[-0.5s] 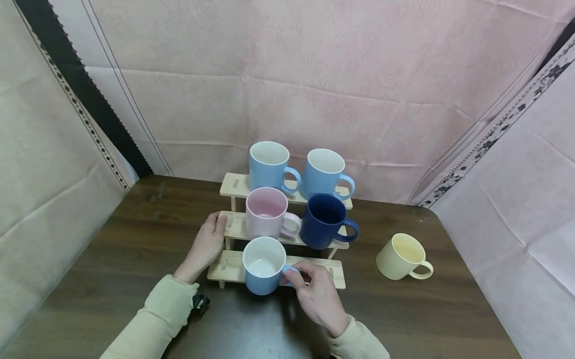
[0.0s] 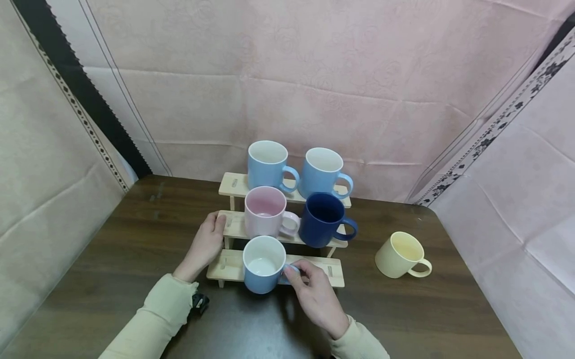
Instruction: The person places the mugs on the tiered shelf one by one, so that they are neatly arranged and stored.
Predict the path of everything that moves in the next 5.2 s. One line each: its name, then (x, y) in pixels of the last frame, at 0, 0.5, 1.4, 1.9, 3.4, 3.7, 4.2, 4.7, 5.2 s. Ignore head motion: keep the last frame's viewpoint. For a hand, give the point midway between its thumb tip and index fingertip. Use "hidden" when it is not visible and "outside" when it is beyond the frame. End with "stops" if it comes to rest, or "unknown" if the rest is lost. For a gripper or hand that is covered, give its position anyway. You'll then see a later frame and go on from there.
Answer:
pale yellow mug: (400, 254) (400, 254) (400, 254) (400, 254) (398, 256) (397, 256) (396, 257) (392, 259) (368, 270)
right hand: (281, 270) (282, 270) (289, 267) (414, 238) (415, 265) (409, 268) (408, 270) (407, 275) (390, 285)

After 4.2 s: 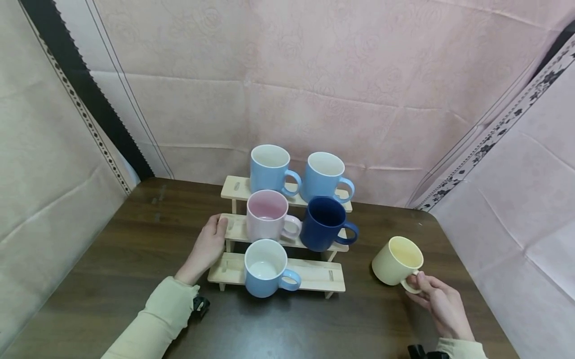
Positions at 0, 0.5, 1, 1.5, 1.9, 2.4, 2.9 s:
pale yellow mug: (397, 261) (393, 263) (370, 273) (339, 273) (326, 271) stops
right hand: (409, 274) (408, 279) (391, 289) (357, 281) (344, 278) stops

